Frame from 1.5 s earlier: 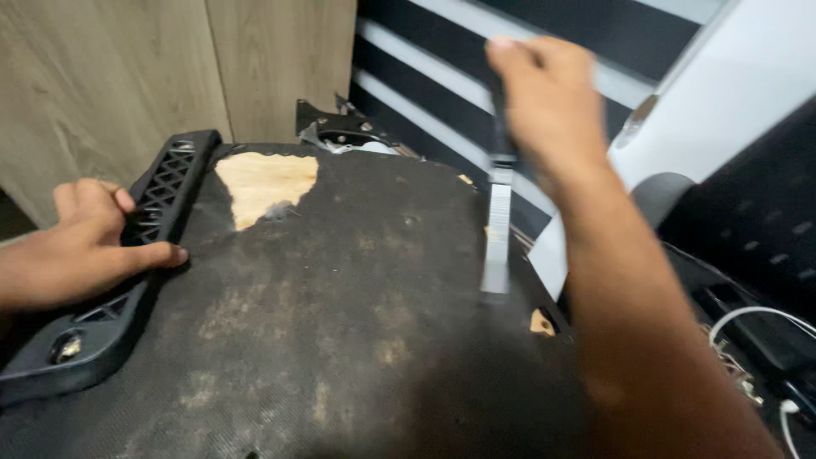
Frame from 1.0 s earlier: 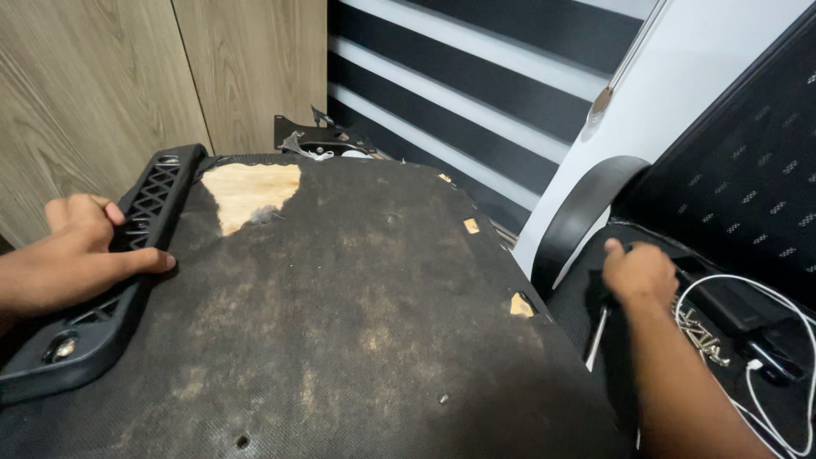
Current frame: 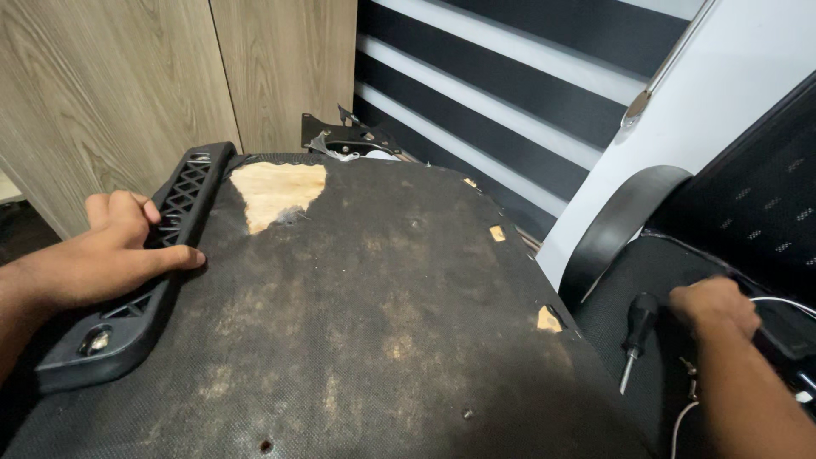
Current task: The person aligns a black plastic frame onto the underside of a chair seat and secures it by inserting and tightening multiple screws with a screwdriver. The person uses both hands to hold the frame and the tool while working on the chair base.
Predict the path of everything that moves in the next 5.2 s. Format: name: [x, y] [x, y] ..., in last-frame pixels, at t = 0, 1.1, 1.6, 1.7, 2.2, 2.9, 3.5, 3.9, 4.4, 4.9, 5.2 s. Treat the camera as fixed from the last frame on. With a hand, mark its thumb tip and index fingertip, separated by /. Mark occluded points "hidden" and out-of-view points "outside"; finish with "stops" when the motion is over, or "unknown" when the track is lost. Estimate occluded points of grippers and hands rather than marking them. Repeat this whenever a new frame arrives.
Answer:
red and black screwdriver: hidden [217, 88] [160, 111] [146, 112] [143, 122] [138, 127] [92, 110] [137, 117] [152, 117] [146, 116] [137, 117]
right hand: [683, 297]/[713, 298] [224, 28]/[240, 4] [123, 84]/[138, 48] [113, 91]/[119, 49] [87, 82]/[119, 67] [98, 94]/[109, 92] [62, 113]/[61, 91] [100, 88]/[99, 69] [121, 78]/[120, 56] [109, 78]/[107, 53] [94, 76]/[93, 51]

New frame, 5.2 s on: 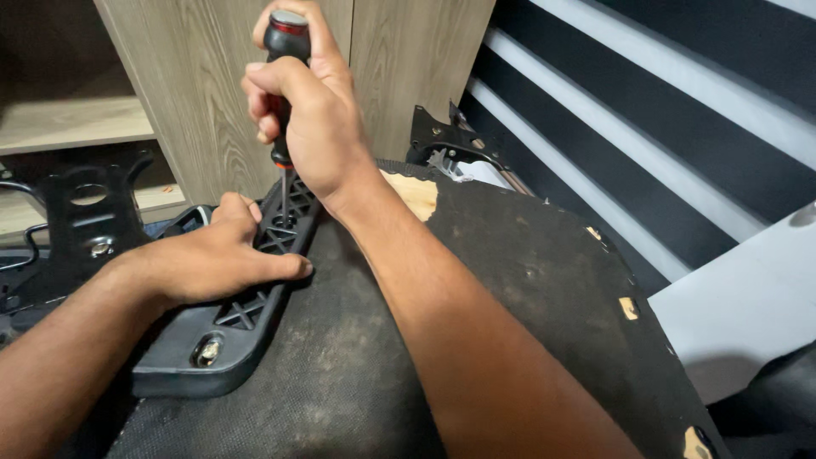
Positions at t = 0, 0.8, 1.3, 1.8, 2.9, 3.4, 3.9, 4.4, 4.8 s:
red and black screwdriver: [283, 117] [338, 65] [430, 82] [416, 85] [354, 92] [322, 100] [253, 103] [271, 102] [261, 102]
small metal screw: hidden hidden [264, 169] [277, 209] [282, 221] [278, 220] [273, 223] [284, 226] [280, 226]
left hand: [306, 270]/[245, 221] [236, 166]/[242, 168] [272, 183]/[287, 175] [275, 222]/[278, 208] [283, 228]/[291, 218] [275, 221]/[287, 224] [266, 226]/[284, 223] [282, 224]/[293, 223] [273, 228]/[291, 226]
right hand: [252, 67]/[258, 39] outside/[326, 11] [465, 15]/[443, 39] [466, 9]/[433, 38] [370, 6]/[346, 32] [325, 24]/[311, 14] [217, 39]/[236, 31] [252, 45]/[253, 6] [235, 57]/outside

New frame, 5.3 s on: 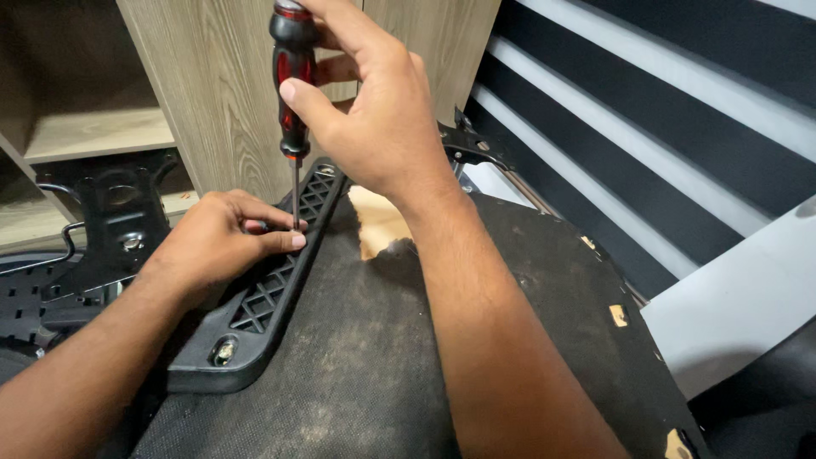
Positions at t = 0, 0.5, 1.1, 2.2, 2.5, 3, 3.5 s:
red and black screwdriver: [294, 112] [273, 112] [293, 116] [293, 121] [287, 122] [279, 120] [272, 122]
left hand: [296, 248]/[294, 228] [296, 240]/[304, 231] [293, 241]/[300, 230] [296, 210]/[297, 189] [297, 206]/[292, 191] [295, 210]/[289, 197] [291, 209]/[287, 193]
right hand: [281, 82]/outside [250, 99]/outside [278, 99]/outside [268, 104]/[272, 5] [260, 105]/[267, 4] [258, 107]/[253, 13] [250, 126]/[250, 24]

